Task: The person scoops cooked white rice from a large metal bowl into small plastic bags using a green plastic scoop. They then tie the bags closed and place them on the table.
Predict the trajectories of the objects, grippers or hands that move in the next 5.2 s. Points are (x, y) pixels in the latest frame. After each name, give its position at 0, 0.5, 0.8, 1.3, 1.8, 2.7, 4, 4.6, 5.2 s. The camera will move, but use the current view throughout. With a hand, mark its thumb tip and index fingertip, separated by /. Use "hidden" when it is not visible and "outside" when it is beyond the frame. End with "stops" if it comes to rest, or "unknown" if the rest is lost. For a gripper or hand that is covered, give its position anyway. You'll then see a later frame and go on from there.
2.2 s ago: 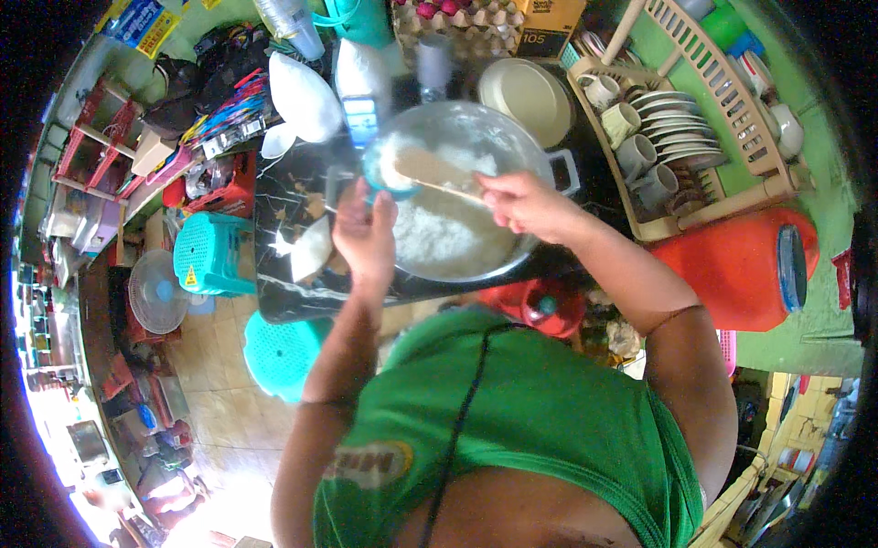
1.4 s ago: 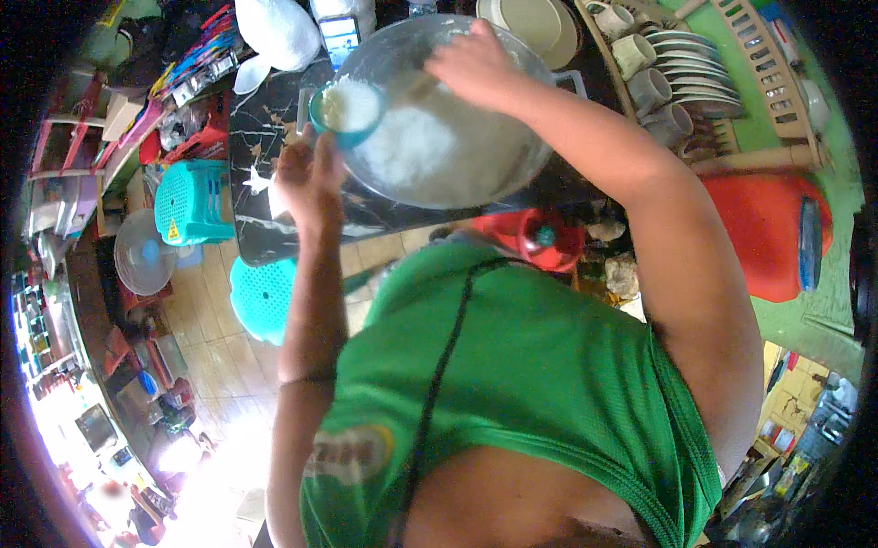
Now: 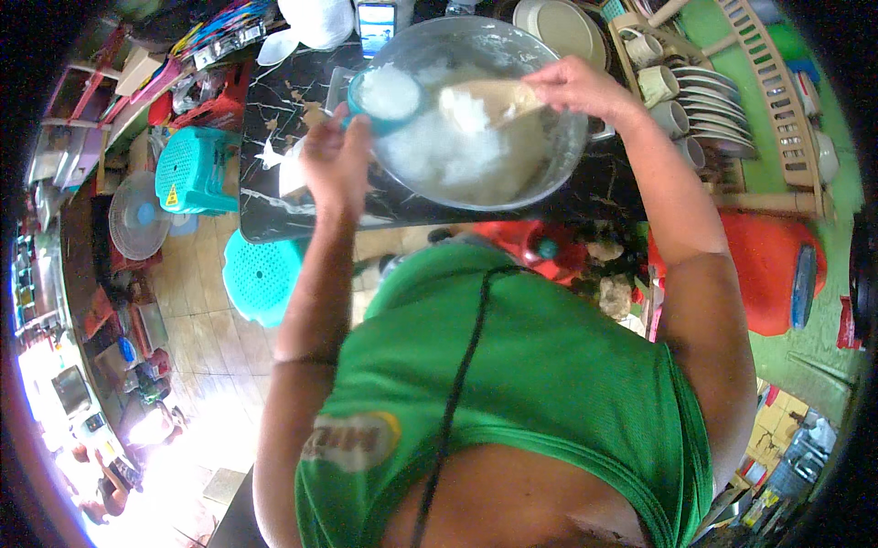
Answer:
teal plastic scoop: (384, 97) (420, 91) (430, 87) (448, 85) (435, 82) (406, 84) (409, 106) hidden hidden
wooden rice paddle: (494, 103) (458, 46) (455, 57) (491, 66) (477, 82) (477, 93) (506, 109) stops
clear plastic bag: hidden hidden hidden hidden hidden hidden hidden (305, 2) outside
left hand: (362, 117)/(353, 111) (382, 111)/(378, 109) (385, 110)/(381, 110) (389, 110)/(384, 109) (401, 111)/(390, 99) (376, 111)/(369, 102) (408, 145)/(414, 126) (308, 364)/(307, 365) (289, 333)/(282, 330)
right hand: (534, 97)/(518, 90) (532, 61)/(505, 31) (545, 96)/(509, 58) (571, 115)/(544, 79) (539, 110)/(517, 83) (538, 124)/(521, 96) (429, 16)/(416, 6) outside outside

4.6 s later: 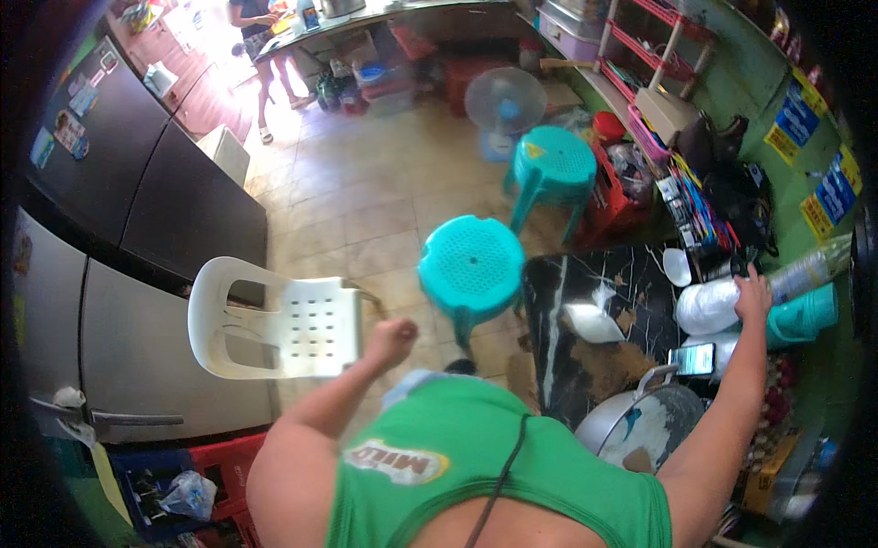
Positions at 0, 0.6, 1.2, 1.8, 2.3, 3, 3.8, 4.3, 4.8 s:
clear plastic bag: (719, 299) (750, 284) (623, 300) (594, 350) (619, 264) (683, 389) (680, 430) (681, 412) (681, 426)
left hand: (414, 333)/(413, 332) (447, 317)/(447, 307) (591, 268)/(585, 212) (588, 323)/(616, 289) (598, 223)/(580, 221) (668, 336)/(667, 335) (666, 417)/(693, 409) (657, 379)/(676, 372) (670, 410)/(699, 406)
right hand: (747, 301)/(740, 280) (798, 266)/(802, 258) (682, 283)/(655, 281) (657, 304)/(640, 306) (685, 344)/(712, 320) (652, 437)/(650, 433) (633, 467)/(667, 441) (662, 456)/(673, 441) (670, 462)/(685, 451)

